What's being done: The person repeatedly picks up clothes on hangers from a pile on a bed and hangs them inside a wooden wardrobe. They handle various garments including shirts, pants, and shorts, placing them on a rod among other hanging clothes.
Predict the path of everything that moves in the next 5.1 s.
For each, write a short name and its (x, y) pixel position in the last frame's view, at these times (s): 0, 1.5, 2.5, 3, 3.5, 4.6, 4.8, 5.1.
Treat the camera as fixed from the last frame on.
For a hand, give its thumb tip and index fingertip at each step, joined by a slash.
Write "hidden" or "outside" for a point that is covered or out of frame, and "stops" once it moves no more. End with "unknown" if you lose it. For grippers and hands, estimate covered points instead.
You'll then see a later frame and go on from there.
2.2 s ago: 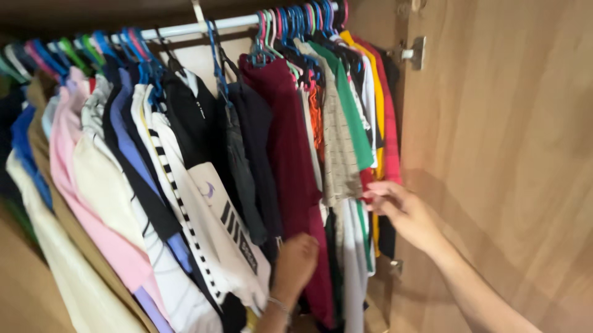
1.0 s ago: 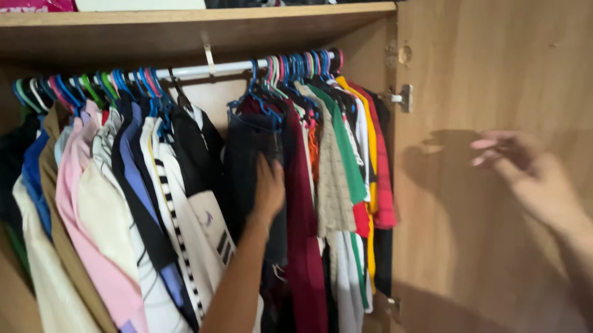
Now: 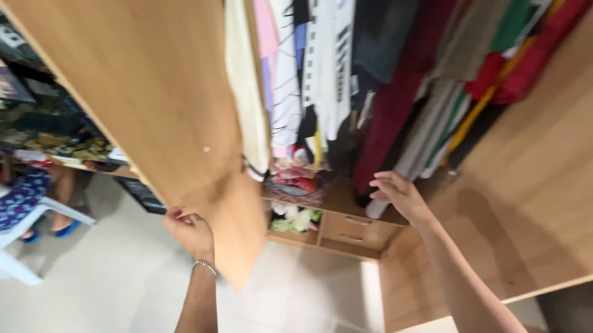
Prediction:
wooden wardrobe door with metal handle: (158, 102) (314, 80) (340, 87) (346, 102) (348, 104) (348, 104) hidden hidden
wooden wardrobe door with metal handle: (505, 203) outside (521, 141) (542, 135) (537, 127) stops
left hand: (192, 215)/(179, 206) (366, 167)/(360, 161) (380, 237)/(380, 230) (405, 185)/(398, 186) (408, 181)/(398, 188) (508, 278)/(500, 285) stops
right hand: (381, 182)/(376, 176) (583, 319)/(566, 314) (439, 193)/(435, 199) (426, 186)/(423, 187) (428, 189)/(424, 188) outside outside outside

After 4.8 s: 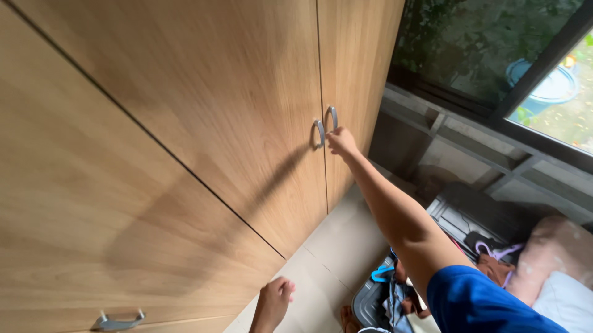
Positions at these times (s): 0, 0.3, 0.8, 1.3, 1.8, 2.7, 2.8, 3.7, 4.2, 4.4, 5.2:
wooden wardrobe door with metal handle: (227, 102) (227, 102) (227, 102) (227, 102) outside (87, 206) (97, 198) (108, 94) (108, 94) (64, 155) outside
wooden wardrobe door with metal handle: (357, 83) (366, 79) (405, 88) (392, 79) (392, 79) (392, 79) (392, 79) (369, 72) (315, 49) (300, 34) outside
left hand: (288, 283)/(290, 291) (290, 273)/(291, 280) (284, 212)/(285, 217) (276, 205)/(277, 207) (257, 221)/(256, 212) (267, 217)/(264, 223) (271, 215)/(268, 222) (298, 208)/(287, 219) (280, 183)/(273, 187) (271, 186)/(267, 189) outside
right hand: (328, 134)/(331, 134) (336, 130)/(339, 120) (405, 137)/(410, 133) (367, 149)/(360, 154) (197, 225)/(190, 213) (406, 202)/(408, 208) (434, 182)/(431, 191) (353, 176)/(353, 180) (302, 154)/(298, 155) (292, 158)/(288, 160) (216, 291)/(228, 283)

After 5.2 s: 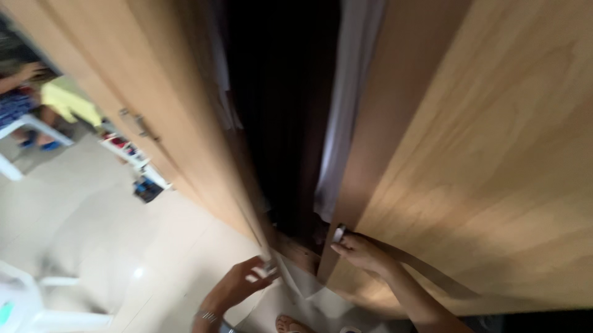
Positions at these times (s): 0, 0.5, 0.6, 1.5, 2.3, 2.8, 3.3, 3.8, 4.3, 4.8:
wooden wardrobe door with metal handle: (213, 148) (103, 131) (100, 123) outside stops
olive green shirt on pink hanger: hidden (185, 5) (185, 5) (185, 5) (185, 5) (185, 5) (185, 5) outside outside outside
left hand: (269, 280)/(268, 269) (139, 239)/(142, 239) (130, 229)/(133, 228) (176, 75)/(154, 62) outside outside outside outside outside outside
right hand: (333, 246)/(338, 253) (320, 222)/(323, 221) (321, 224)/(330, 225) (309, 113)/(294, 95) outside outside outside outside outside outside

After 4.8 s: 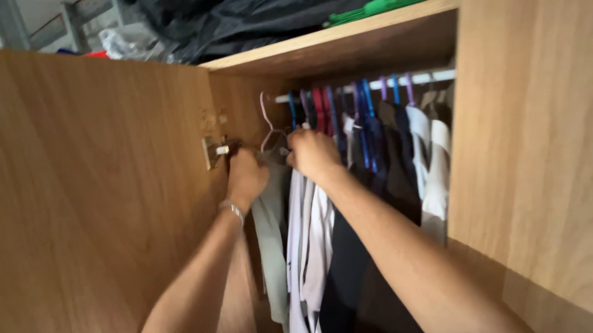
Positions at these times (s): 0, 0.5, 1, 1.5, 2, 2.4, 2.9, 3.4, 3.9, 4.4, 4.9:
olive green shirt on pink hanger: (272, 236) outside outside outside outside outside outside (317, 327) outside outside outside
white top on blue hanger: (295, 231) (295, 231) (295, 231) (295, 231) (295, 231) (250, 214) (242, 201) (250, 206) (218, 212) outside outside
left hand: (260, 167)/(260, 159) (236, 313)/(234, 306) outside outside (258, 162)/(256, 162) (271, 143)/(281, 147) (268, 151)/(267, 156) (283, 134)/(272, 142) (245, 171)/(243, 171) outside outside
right hand: (295, 154)/(296, 147) (281, 193)/(275, 176) outside (318, 291)/(306, 283) (278, 203)/(272, 177) (292, 176)/(263, 139) (289, 185)/(270, 163) (293, 192)/(277, 170) (286, 209)/(285, 187) outside outside

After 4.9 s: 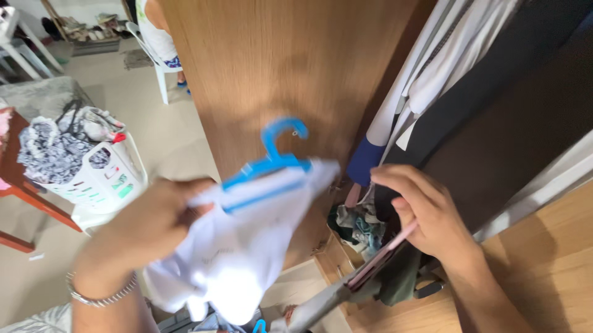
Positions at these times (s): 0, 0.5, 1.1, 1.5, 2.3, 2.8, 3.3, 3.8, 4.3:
olive green shirt on pink hanger: (371, 282) (311, 298) (347, 248) (393, 177) (431, 131) (432, 140) (417, 195) (329, 221) (298, 229)
white top on blue hanger: (241, 240) (274, 283) (318, 234) (368, 161) (417, 116) (415, 125) (406, 168) (293, 215) (279, 225)
blue-cuffed lavender and pink garments on black hangers: (394, 102) (394, 102) (394, 102) (394, 102) (383, 10) (374, 20) (361, 83) (283, 201) (268, 222)
left hand: (215, 209)/(222, 199) (294, 257)/(301, 235) (344, 112)/(348, 108) outside outside outside (410, 8)/outside (275, 164)/(274, 143) (252, 235)/(265, 195)
right hand: (395, 197)/(378, 175) (346, 177)/(349, 155) (388, 128)/(402, 115) outside outside outside (497, 32)/outside (345, 102)/(356, 49) (314, 139)/(306, 116)

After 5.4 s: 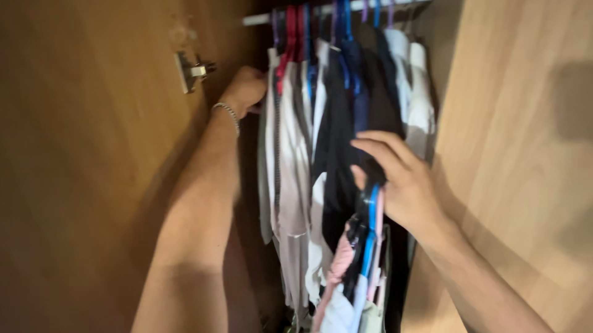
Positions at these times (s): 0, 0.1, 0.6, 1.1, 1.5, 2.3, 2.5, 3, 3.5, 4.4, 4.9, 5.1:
olive green shirt on pink hanger: (374, 310) (373, 295) (371, 293) outside outside outside outside outside hidden hidden hidden hidden
white top on blue hanger: (359, 301) (349, 295) (337, 296) outside outside outside outside hidden hidden hidden hidden hidden
blue-cuffed lavender and pink garments on black hangers: (335, 296) (327, 290) (316, 296) outside outside outside outside hidden hidden hidden hidden hidden
grey top on black hanger: (264, 171) (255, 168) (233, 175) (268, 314) outside outside hidden hidden hidden hidden hidden hidden
left hand: (274, 73)/(274, 84) (266, 78)/(261, 87) (227, 88)/(224, 86) (220, 268)/(214, 247) outside outside outside outside outside unknown
right hand: (354, 169)/(357, 145) (347, 163)/(347, 139) (335, 170)/(334, 145) (332, 210)/(345, 157) (309, 269)/(314, 216) (296, 295)/(294, 283) outside/(288, 321) outside unknown

